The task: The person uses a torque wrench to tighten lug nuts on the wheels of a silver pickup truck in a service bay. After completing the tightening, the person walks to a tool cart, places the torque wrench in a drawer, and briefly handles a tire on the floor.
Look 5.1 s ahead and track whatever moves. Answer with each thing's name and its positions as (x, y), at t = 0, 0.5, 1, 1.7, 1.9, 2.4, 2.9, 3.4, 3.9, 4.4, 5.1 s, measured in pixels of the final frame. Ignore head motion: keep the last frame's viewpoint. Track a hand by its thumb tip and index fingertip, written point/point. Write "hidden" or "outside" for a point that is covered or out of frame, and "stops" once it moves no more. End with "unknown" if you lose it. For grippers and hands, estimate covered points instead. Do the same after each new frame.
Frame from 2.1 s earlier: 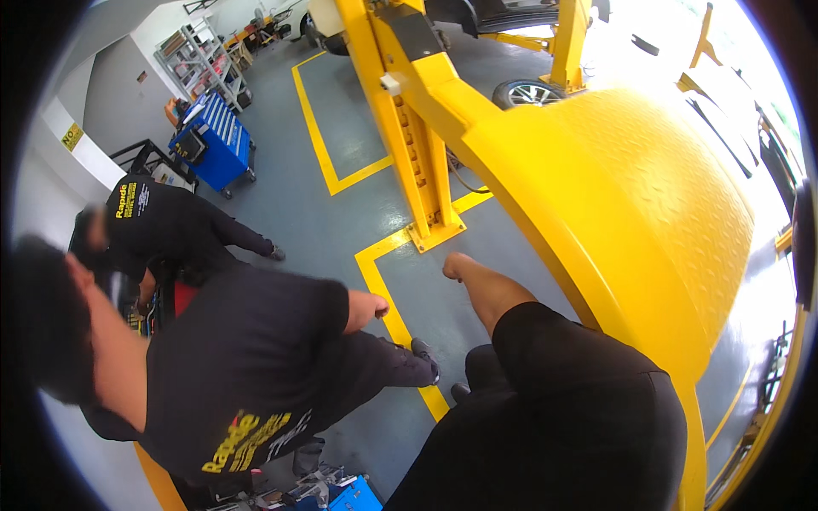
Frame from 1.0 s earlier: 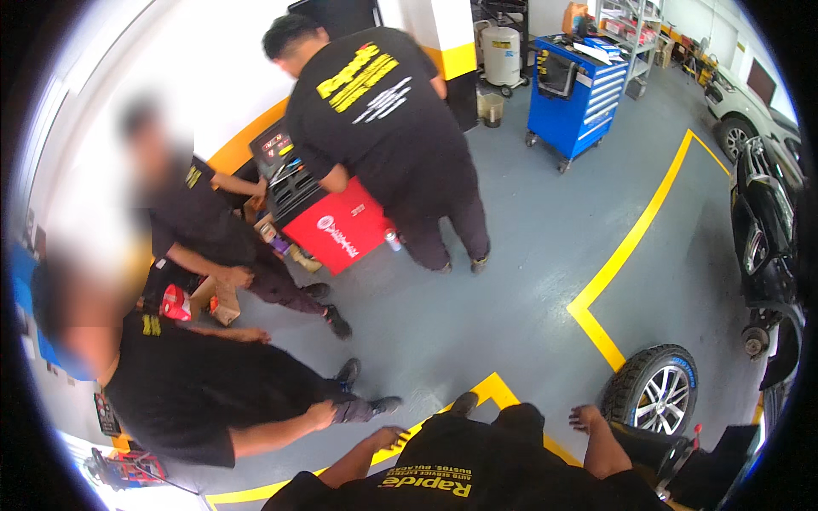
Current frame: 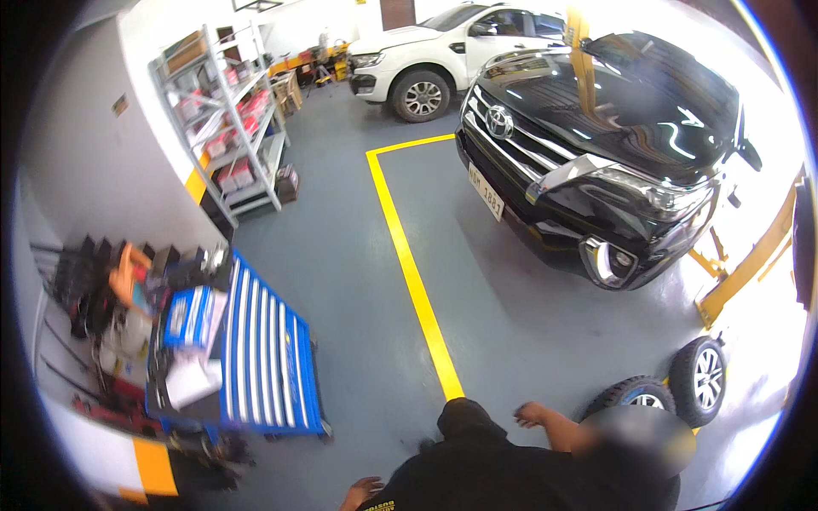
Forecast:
left hand: (383, 483)/(388, 483) (342, 269)/(345, 273) (336, 161)/(337, 167) (337, 155)/(341, 160) (335, 132)/(336, 137) (351, 46)/(352, 47) (337, 64)/(338, 66) (332, 53)/(338, 51) (363, 42)/(369, 42) (381, 60)/(379, 63) (443, 39)/(444, 41)
right hand: (512, 415)/(512, 417) (452, 266)/(452, 267) (307, 79)/(307, 83) (329, 88)/(328, 91) (365, 89)/(367, 92) (354, 79)/(354, 82) (348, 71)/(348, 73) (351, 47)/(349, 52) (377, 41)/(376, 44) (409, 37)/(408, 39) (452, 43)/(451, 45)

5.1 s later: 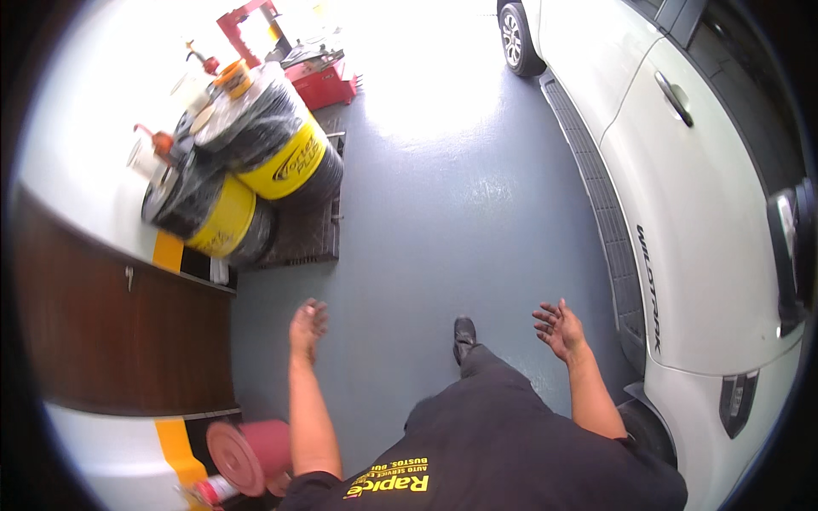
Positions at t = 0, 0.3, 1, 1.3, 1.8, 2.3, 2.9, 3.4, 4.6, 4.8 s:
left hand: (314, 311)/(316, 306) (352, 296)/(356, 304) (329, 29)/(339, 23) (316, 6)/(321, 0) (338, 1)/(341, 3) (352, 25)/(354, 28) (333, 1)/(333, 4) (332, 11)/(333, 13) outside/(324, 2) outside
right hand: (562, 297)/(540, 304) (503, 99)/(471, 110) (437, 5)/(425, 13) outside (436, 31)/(436, 35) outside outside outside outside outside

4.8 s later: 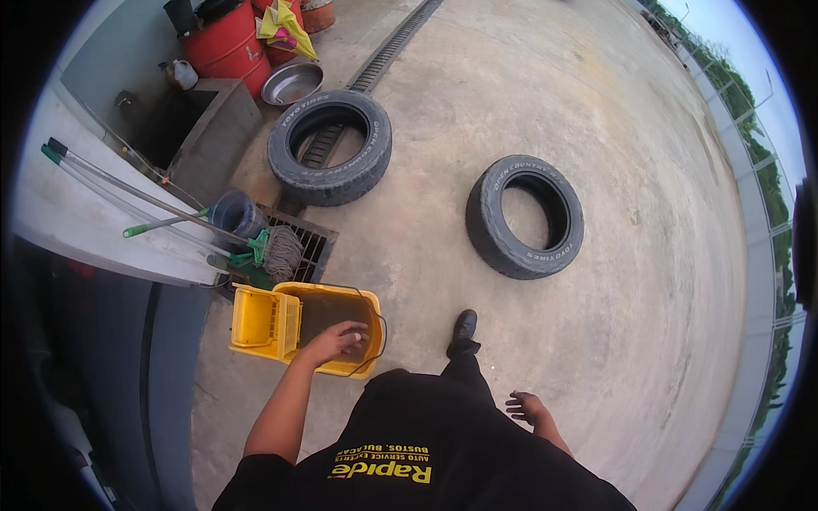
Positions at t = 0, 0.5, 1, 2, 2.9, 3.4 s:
black Toyo tire with white lettering: (329, 146) (329, 146) (331, 140) (499, 97) (489, 137) hidden
left hand: (359, 338)/(365, 329) (325, 308)/(330, 311) (334, 198)/(347, 209) (451, 130)/(457, 150) (289, 186)/(289, 201) (212, 172)/(215, 181)
right hand: (514, 393)/(509, 396) (505, 195)/(512, 208) (354, 153)/(359, 150) (501, 116)/(512, 123) (483, 135)/(486, 143) (348, 84)/(353, 90)

